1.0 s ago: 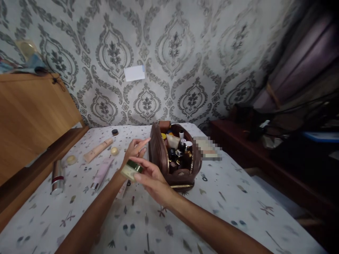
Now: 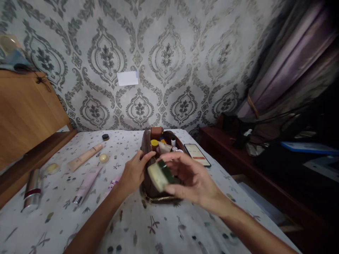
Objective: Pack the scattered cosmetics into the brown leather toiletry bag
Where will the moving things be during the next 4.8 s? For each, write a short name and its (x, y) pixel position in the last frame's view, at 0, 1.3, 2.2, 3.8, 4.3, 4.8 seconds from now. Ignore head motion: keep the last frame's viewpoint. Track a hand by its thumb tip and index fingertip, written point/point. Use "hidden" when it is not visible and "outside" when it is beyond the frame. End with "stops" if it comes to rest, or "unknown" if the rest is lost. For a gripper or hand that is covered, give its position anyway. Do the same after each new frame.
cream jar with dark green lid: (160, 176) (155, 136) (155, 138) stops
right hand: (164, 188)/(161, 159) (156, 140)/(152, 135) (160, 141)/(151, 139) (160, 141)/(151, 137) (159, 139)/(154, 138) (158, 135)/(158, 141)

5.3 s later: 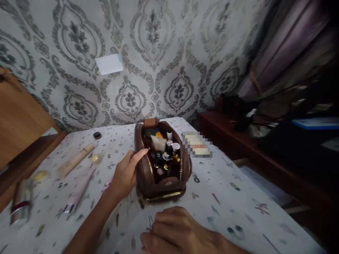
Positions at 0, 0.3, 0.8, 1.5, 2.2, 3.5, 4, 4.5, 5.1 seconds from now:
silver bottle with red band: (22, 201) (22, 201) outside (13, 182) (106, 213) (103, 214) (103, 214) (103, 216) (101, 220)
left hand: (136, 162)/(148, 150) (129, 163)/(138, 147) (44, 182)/(44, 174) (18, 196)/(13, 188) (84, 190)/(95, 178) (78, 183)/(86, 192) (84, 186)/(90, 188) (83, 195)/(92, 188) (78, 193)/(98, 180)
right hand: (148, 241)/(148, 249) (127, 239)/(131, 251) (105, 212)/(101, 216) (104, 200)/(106, 199) (112, 215)/(114, 220) (106, 228)/(113, 220) (106, 225)/(113, 220) (110, 223)/(112, 222) (110, 224)/(111, 224)

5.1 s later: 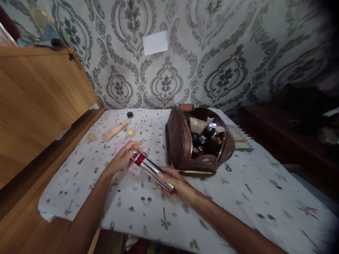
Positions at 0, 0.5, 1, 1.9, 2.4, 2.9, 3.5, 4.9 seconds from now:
silver bottle with red band: (151, 169) (151, 167) (151, 166) (151, 170) (149, 171) (151, 168) (151, 165) (145, 164)
left hand: (132, 149)/(142, 146) (135, 150)/(139, 144) (137, 152)/(139, 153) (132, 146)/(138, 142) (134, 147)/(137, 140) (135, 146)/(137, 151) (136, 148)/(138, 148) (132, 147)/(134, 142)
right hand: (157, 174)/(152, 178) (155, 172)/(154, 175) (153, 177)/(152, 173) (154, 175)/(152, 175) (152, 177)/(151, 177) (153, 176)/(152, 175) (154, 175)/(152, 174) (154, 178)/(149, 167)

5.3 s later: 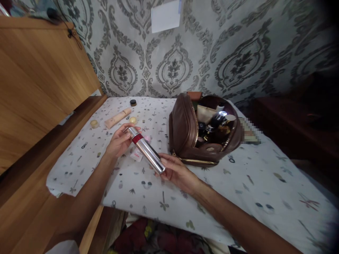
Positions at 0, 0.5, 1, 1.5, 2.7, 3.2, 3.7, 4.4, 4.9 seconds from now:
silver bottle with red band: (146, 150) (146, 148) (147, 151) (150, 157) (217, 154) (276, 121) (244, 115) hidden hidden
left hand: (132, 133)/(134, 126) (132, 132)/(134, 126) (134, 133)/(136, 127) (140, 135)/(139, 129) unknown
right hand: (161, 160)/(152, 157) (161, 159)/(154, 156) (160, 162)/(153, 158) (168, 171)/(151, 158) (258, 190)/(209, 149) (299, 128)/(259, 119) (230, 108)/(238, 110) unknown

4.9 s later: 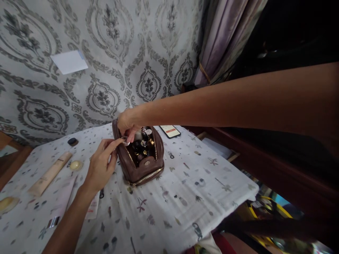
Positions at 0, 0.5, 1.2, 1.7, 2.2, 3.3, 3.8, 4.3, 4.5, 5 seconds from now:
peach cosmetic tube: (50, 174) (50, 174) (50, 174) (50, 174) (50, 174) (52, 175) (66, 158) (97, 166) (94, 178) (88, 191)
left hand: (115, 150)/(124, 141) (115, 151)/(124, 140) (116, 151)/(125, 138) (114, 155)/(118, 138) (71, 168)/(75, 160) (50, 183)/(49, 186) (72, 173)/(68, 170) (102, 186)/(103, 187) (78, 178)/(84, 180) (65, 176)/(74, 172)

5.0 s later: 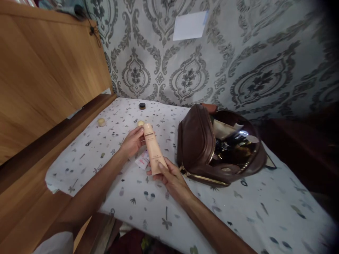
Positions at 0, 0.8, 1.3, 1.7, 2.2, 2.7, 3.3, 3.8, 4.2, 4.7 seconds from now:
peach cosmetic tube: (154, 150) (154, 150) (153, 146) (150, 145) (149, 148) (151, 149) (151, 149) (157, 148) (166, 146) (185, 130)
left hand: (146, 128)/(149, 128) (146, 128)/(148, 128) (146, 127)/(147, 129) (145, 127)/(146, 129) (145, 129)/(147, 126) (146, 129)/(150, 125) (153, 136)/(153, 124) (162, 136)/(158, 122) (177, 136)/(172, 115) (215, 130)/(204, 107)
right hand: (159, 162)/(152, 158) (157, 166)/(154, 157) (167, 158)/(157, 151) (156, 168)/(157, 153) (160, 166)/(157, 153) (156, 170)/(156, 156) (157, 171)/(157, 157) (160, 171)/(162, 156) (168, 167)/(169, 157) (188, 161)/(181, 160)

